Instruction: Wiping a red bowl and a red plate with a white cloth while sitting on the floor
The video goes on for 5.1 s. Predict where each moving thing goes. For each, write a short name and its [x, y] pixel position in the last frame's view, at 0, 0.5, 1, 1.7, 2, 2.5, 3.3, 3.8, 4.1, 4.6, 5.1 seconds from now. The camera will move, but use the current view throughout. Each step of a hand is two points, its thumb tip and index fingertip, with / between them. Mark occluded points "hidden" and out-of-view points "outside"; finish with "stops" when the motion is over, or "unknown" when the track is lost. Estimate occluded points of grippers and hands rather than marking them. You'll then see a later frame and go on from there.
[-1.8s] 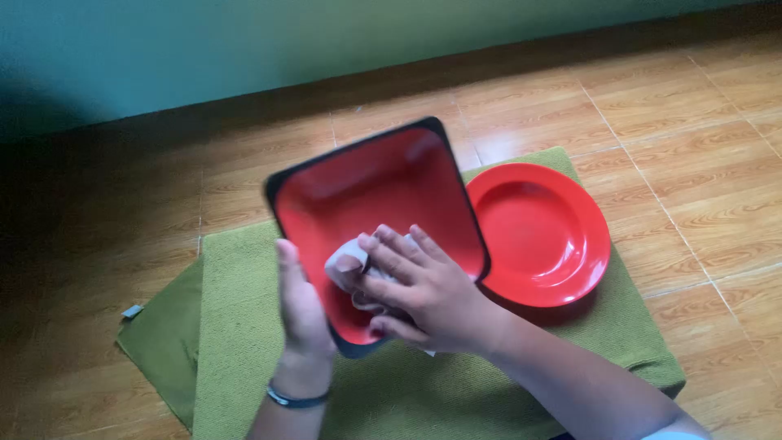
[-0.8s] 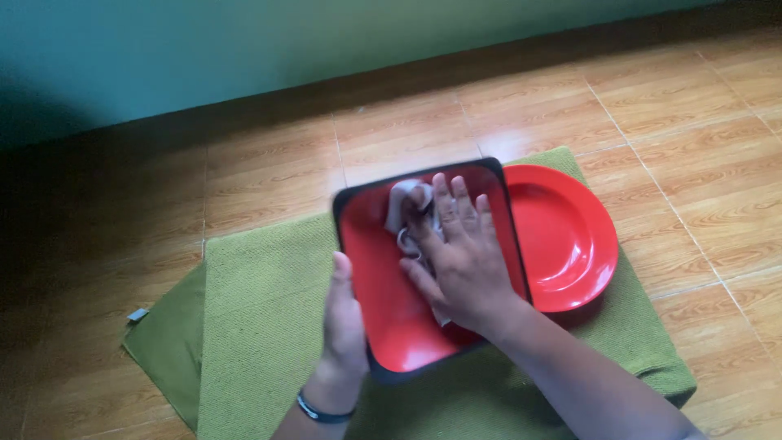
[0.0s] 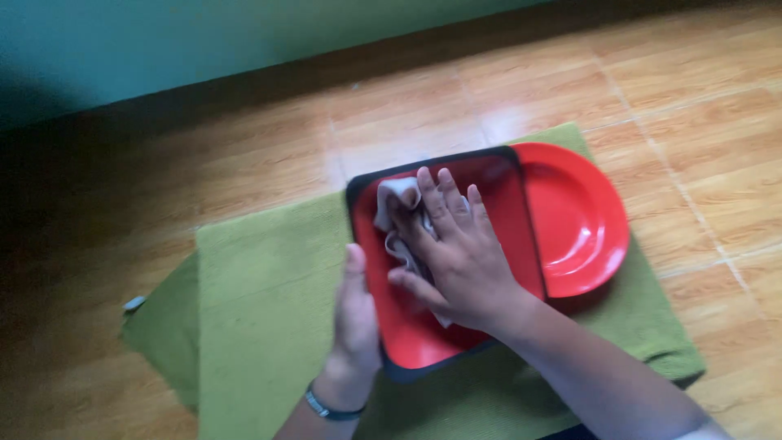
square red and black bowl: [445, 259] [415, 245] [389, 231] [378, 220] [442, 251] [380, 223] [399, 231] [366, 217] [440, 254] [387, 229] [364, 222]
white cloth: [409, 227] [424, 208] [393, 259] [395, 231] [428, 199] [410, 203] [419, 197] [390, 241] [416, 207] [420, 203] [374, 251]
left hand: [354, 247]/[401, 217] [314, 242]/[382, 209] [285, 242]/[372, 215] [274, 237]/[342, 196] [350, 251]/[395, 221] [281, 222]/[336, 185] [300, 237]/[373, 196] [269, 214]/[328, 185] [345, 245]/[392, 214] [285, 233]/[359, 191] [261, 232]/[348, 197]
right hand: [390, 276]/[394, 202] [414, 251]/[409, 190] [390, 314]/[375, 278] [396, 273]/[376, 249] [413, 245]/[406, 188] [411, 256]/[397, 214] [407, 248]/[399, 193] [387, 291]/[374, 249] [398, 255]/[394, 196] [409, 250]/[396, 199] [386, 306]/[365, 261]

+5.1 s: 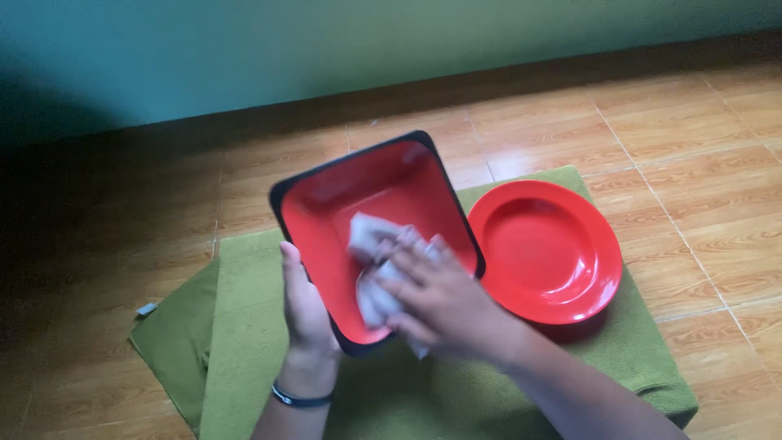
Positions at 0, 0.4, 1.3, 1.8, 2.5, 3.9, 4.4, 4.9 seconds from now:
square red and black bowl: [376, 240] [441, 269] [391, 241] [418, 252] [408, 248] [381, 235] [433, 263] [422, 262]
white cloth: [382, 269] [402, 245] [396, 252] [383, 263] [379, 268] [385, 268] [384, 268] [434, 227]
left hand: [285, 242]/[364, 217] [354, 260]/[391, 232] [308, 230]/[362, 206] [327, 243]/[396, 227] [317, 244]/[392, 227] [291, 244]/[369, 214] [341, 252]/[403, 235] [330, 255]/[388, 224]
right hand: [390, 321]/[373, 277] [392, 302]/[381, 250] [392, 308]/[384, 265] [378, 327]/[361, 274] [382, 330]/[360, 282] [388, 327]/[368, 278] [380, 337]/[366, 287] [409, 277]/[410, 219]

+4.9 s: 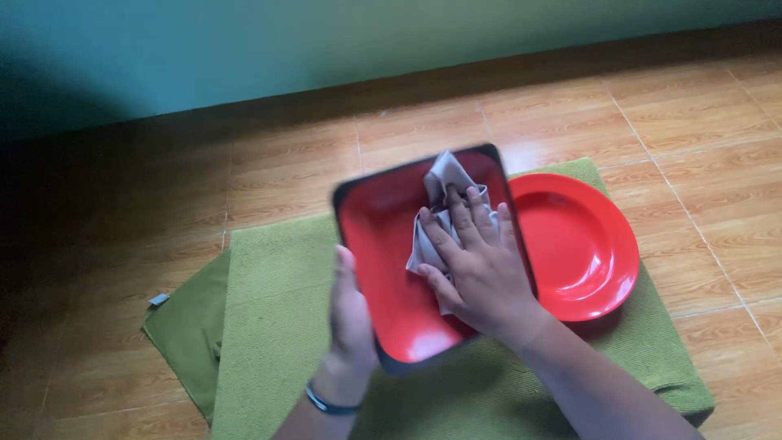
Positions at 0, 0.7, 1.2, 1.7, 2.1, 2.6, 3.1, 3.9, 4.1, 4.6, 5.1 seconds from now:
square red and black bowl: [434, 255] [452, 273] [458, 276] [472, 280] [441, 257] [415, 239] [390, 226] [425, 249] [464, 270] [435, 256] [388, 228]
white cloth: [446, 220] [446, 228] [485, 195] [416, 246] [452, 212] [459, 202] [399, 256] [444, 223] [421, 248] [450, 222] [418, 244]
left hand: [342, 248]/[400, 217] [363, 256]/[412, 232] [366, 261]/[412, 252] [382, 259]/[425, 247] [350, 256]/[390, 228] [320, 250]/[363, 213] [294, 249]/[346, 208] [329, 252]/[384, 216] [374, 265]/[422, 248] [345, 258]/[395, 228] [293, 247]/[338, 206]
right hand: [420, 270]/[422, 211] [422, 273]/[423, 214] [453, 235]/[472, 178] [419, 294]/[399, 249] [432, 255]/[431, 203] [442, 245]/[447, 187] [406, 311]/[387, 265] [426, 270]/[425, 209] [410, 297]/[399, 238] [426, 263]/[427, 202] [412, 293]/[396, 252]

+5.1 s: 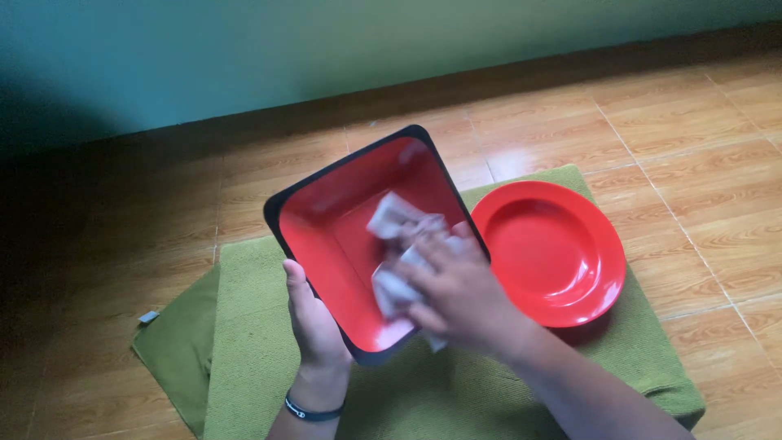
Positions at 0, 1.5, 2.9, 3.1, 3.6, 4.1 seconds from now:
square red and black bowl: [379, 242] [388, 247] [409, 254] [447, 275] [392, 245] [402, 251]
white cloth: [409, 257] [425, 235] [429, 233] [416, 254] [416, 239] [379, 296]
left hand: [284, 265]/[329, 222] [295, 269]/[338, 229] [309, 266]/[364, 228] [357, 278]/[398, 258] [297, 264]/[347, 225] [309, 266]/[386, 244]
right hand: [405, 306]/[388, 265] [419, 288]/[406, 229] [414, 287]/[409, 225] [402, 302]/[393, 244] [411, 295]/[396, 234] [393, 351]/[360, 300]

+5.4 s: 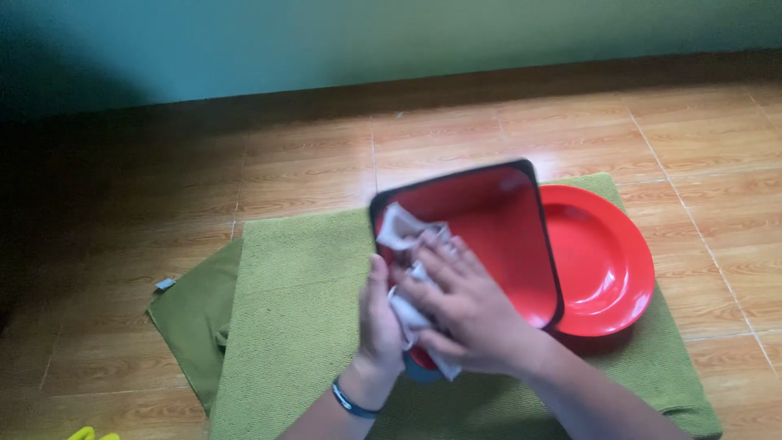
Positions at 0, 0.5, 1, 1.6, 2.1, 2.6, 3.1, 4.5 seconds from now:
square red and black bowl: [466, 265] [451, 258] [419, 234] [429, 235] [454, 240] [464, 261] [421, 225] [492, 276]
white cloth: [413, 275] [449, 239] [428, 261] [421, 257] [401, 235] [449, 215] [412, 272] [422, 253]
left hand: [374, 258]/[417, 241] [359, 254]/[415, 224] [320, 235]/[379, 204] [351, 224]/[397, 204] [371, 202]/[420, 208] [381, 228]/[425, 224] [325, 219]/[376, 201] [397, 249]/[435, 253]
right hand: [413, 333]/[392, 272] [433, 290]/[430, 226] [423, 312]/[418, 261] [417, 309]/[405, 260] [396, 284]/[379, 231] [438, 254]/[427, 196] [417, 311]/[408, 280] [423, 293]/[396, 246]

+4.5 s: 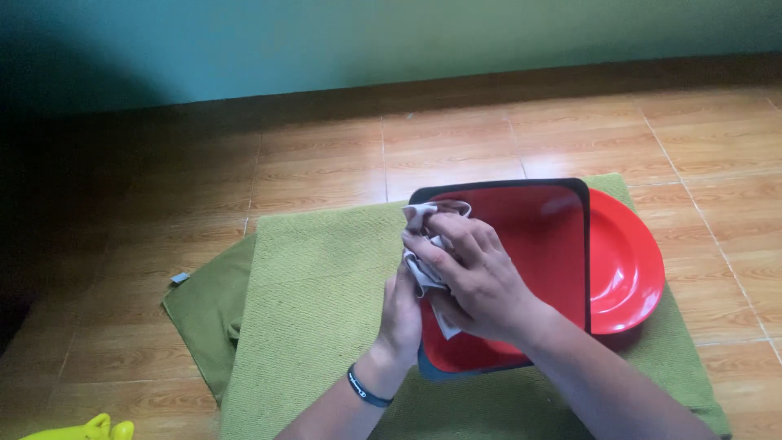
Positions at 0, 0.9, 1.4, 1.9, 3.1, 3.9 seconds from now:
square red and black bowl: [500, 274] [460, 246] [400, 215] [437, 203] [454, 236] [463, 250]
white cloth: [431, 251] [501, 186] [417, 279] [543, 189] [435, 206] [442, 215]
left hand: [406, 246]/[443, 251] [369, 239]/[409, 225] [312, 205]/[352, 183] [363, 218]/[383, 218] [365, 246]/[404, 264] [395, 258]/[413, 255]
right hand: [431, 290]/[406, 243] [485, 218]/[489, 161] [418, 303]/[407, 283] [531, 167]/[532, 174] [412, 265]/[417, 232] [404, 284]/[400, 211]

